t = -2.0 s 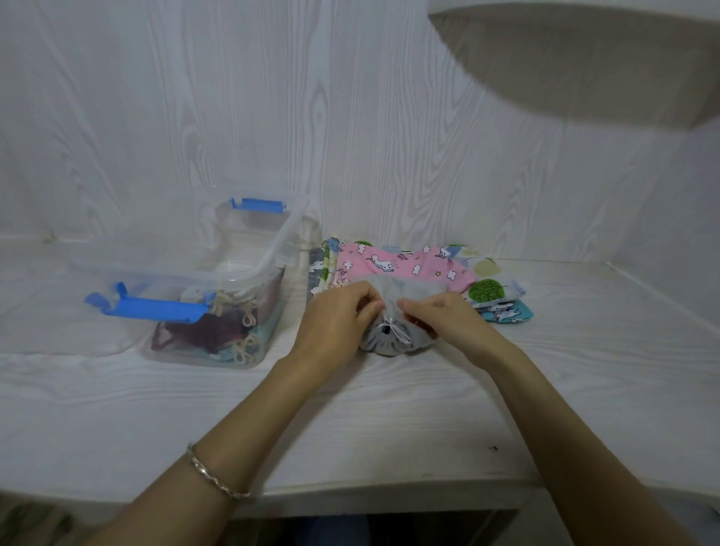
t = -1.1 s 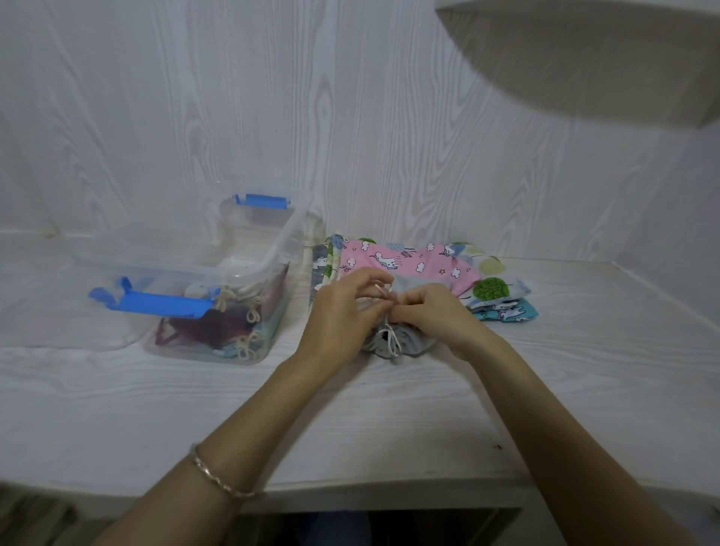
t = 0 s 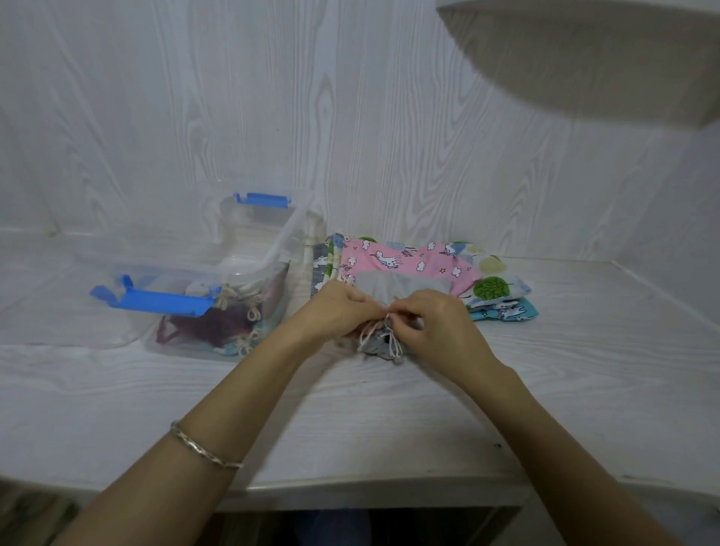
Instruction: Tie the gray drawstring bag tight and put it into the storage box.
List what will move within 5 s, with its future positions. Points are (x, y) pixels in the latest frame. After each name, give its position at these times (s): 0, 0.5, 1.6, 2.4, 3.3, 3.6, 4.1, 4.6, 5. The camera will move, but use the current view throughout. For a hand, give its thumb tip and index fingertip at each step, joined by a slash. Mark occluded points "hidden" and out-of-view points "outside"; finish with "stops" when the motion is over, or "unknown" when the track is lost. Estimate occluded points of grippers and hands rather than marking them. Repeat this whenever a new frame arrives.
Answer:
gray drawstring bag: (388, 315) (398, 314) (398, 313) (399, 282) (224, 110) (227, 152) (177, 251) (213, 289) (203, 271)
left hand: (388, 312)/(384, 323) (395, 311)/(391, 317) (383, 310)/(389, 320) (368, 266)/(400, 344) (170, 42)/(282, 100) (178, 103)/(267, 148) (216, 209)/(226, 213) (198, 308)/(216, 306) (293, 194)/(286, 184)
right hand: (392, 318)/(385, 318) (399, 312)/(396, 326) (403, 315)/(401, 316) (403, 275)/(399, 270) (249, 99)/(243, 65) (248, 153)/(239, 129) (193, 232)/(209, 249) (259, 283)/(258, 277) (295, 193)/(292, 189)

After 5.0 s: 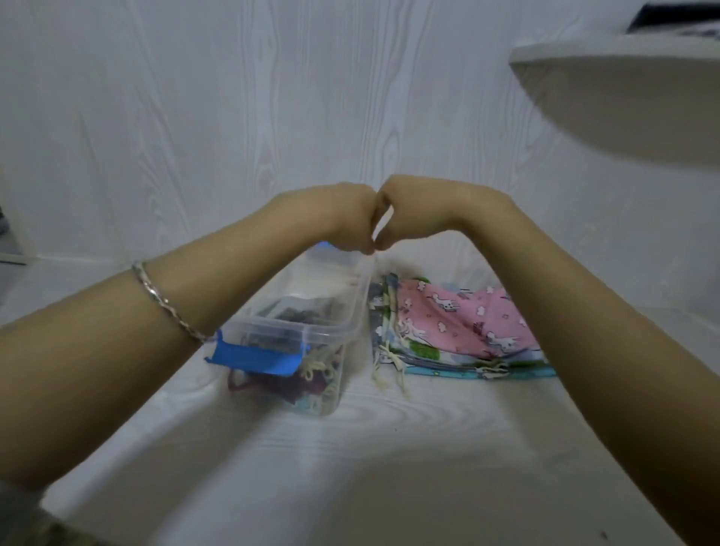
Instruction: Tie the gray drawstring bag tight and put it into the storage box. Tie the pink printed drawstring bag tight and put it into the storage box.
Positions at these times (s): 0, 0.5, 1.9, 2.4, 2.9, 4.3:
pink unicorn-print drawstring bag: (467, 322) (494, 315) (595, 328) (517, 399) (513, 447) (510, 446)
left hand: (373, 245)/(366, 235) (397, 328)/(407, 320) (435, 192)/(462, 198) (363, 203)/(387, 214) (518, 228)/(532, 256) (503, 323)/(507, 341)
right hand: (377, 245)/(370, 239) (455, 348)/(442, 350) (602, 189)/(566, 199) (584, 255)/(579, 269) (473, 308)/(469, 302) (507, 337)/(483, 342)

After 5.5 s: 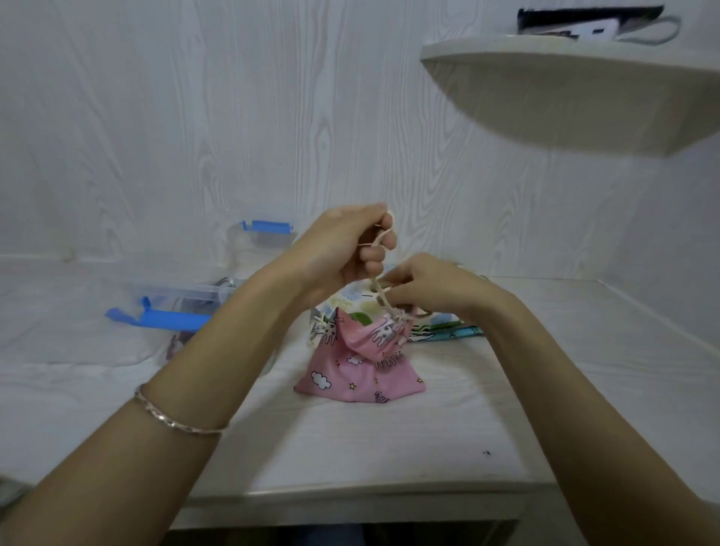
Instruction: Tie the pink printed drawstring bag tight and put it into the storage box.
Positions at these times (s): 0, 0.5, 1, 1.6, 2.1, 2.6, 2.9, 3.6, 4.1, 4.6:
left hand: (386, 210)/(390, 227) (393, 284)/(394, 273) (397, 265)/(401, 269) (394, 268)/(394, 283) (399, 264)/(395, 284) (387, 269)/(389, 280) (375, 263)/(372, 269) (379, 288)/(386, 295) (380, 280)/(384, 271) (387, 299)/(368, 287)
right hand: (386, 299)/(381, 303) (401, 260)/(383, 274) (408, 256)/(398, 275) (400, 276)/(393, 270) (400, 274)/(388, 272) (407, 272)/(404, 273) (410, 277)/(405, 288) (397, 301)/(411, 320) (389, 299)/(384, 305) (390, 305)/(381, 295)

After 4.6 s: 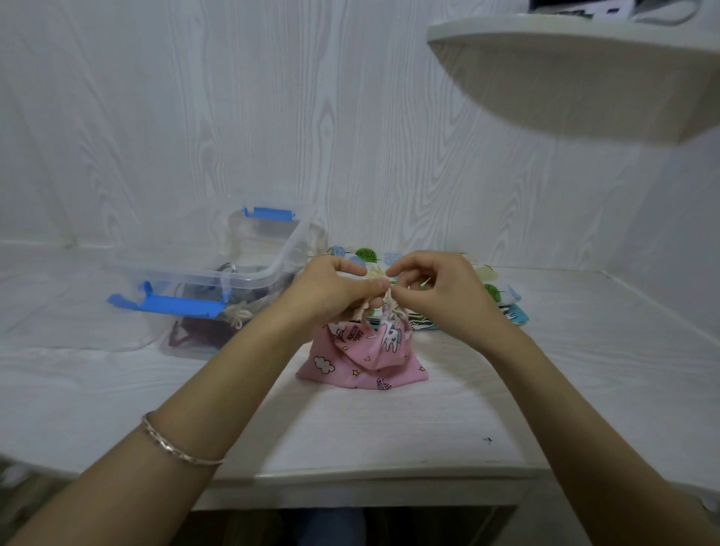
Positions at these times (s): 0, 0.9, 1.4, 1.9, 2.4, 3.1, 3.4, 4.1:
pink unicorn-print drawstring bag: (366, 350) (366, 355) (366, 349) (369, 351) (367, 350) (314, 116) (243, 147) (241, 218)
left hand: (391, 287)/(372, 274) (381, 311)/(393, 302) (398, 277)/(395, 286) (397, 279)/(398, 295) (371, 276)/(374, 286) (276, 52)/(364, 142) (194, 99)/(282, 154) (246, 197)/(252, 240)
right hand: (394, 292)/(385, 282) (386, 299)/(372, 293) (398, 283)/(400, 296) (394, 276)/(390, 281) (394, 333)/(376, 283) (304, 56)/(297, 37) (254, 121)/(249, 99) (249, 208)/(253, 202)

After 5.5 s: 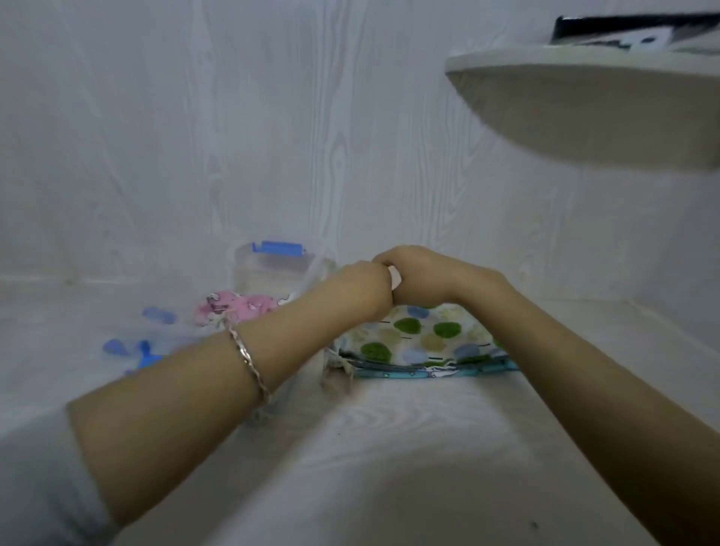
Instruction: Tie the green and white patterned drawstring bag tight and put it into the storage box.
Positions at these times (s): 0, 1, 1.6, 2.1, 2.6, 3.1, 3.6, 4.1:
green and white tree-print drawstring bag: (422, 334) (422, 258) (492, 242) (443, 302) (432, 329) (427, 350) (437, 353) (429, 354)
left hand: (368, 295)/(366, 290) (381, 259)/(423, 301) (372, 126)/(395, 131) (344, 147)/(369, 148) (298, 207)/(308, 199) (406, 198)/(412, 209) (452, 198)/(445, 260) (418, 262)/(420, 266)
right hand: (384, 305)/(371, 284) (443, 228)/(434, 212) (590, 47)/(573, 22) (551, 161)/(530, 202) (535, 248)/(539, 266) (425, 254)/(432, 254) (431, 232)/(426, 252) (426, 251)/(421, 277)

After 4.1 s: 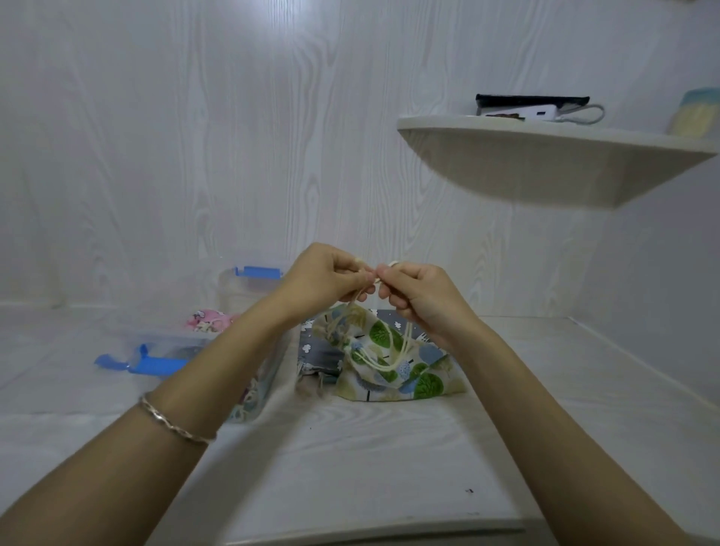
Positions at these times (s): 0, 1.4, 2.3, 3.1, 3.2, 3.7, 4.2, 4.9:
left hand: (372, 278)/(375, 282) (280, 230)/(292, 235) (368, 244)/(381, 254) (352, 189)/(364, 173) (354, 190)/(363, 187) (363, 303)/(368, 297) (373, 309)/(370, 322) (373, 317)/(363, 339)
right hand: (378, 269)/(375, 289) (451, 248)/(443, 248) (378, 296)/(371, 289) (339, 305)/(321, 299) (343, 297)/(332, 303) (378, 285)/(370, 291) (373, 326)/(386, 307) (369, 321)/(365, 327)

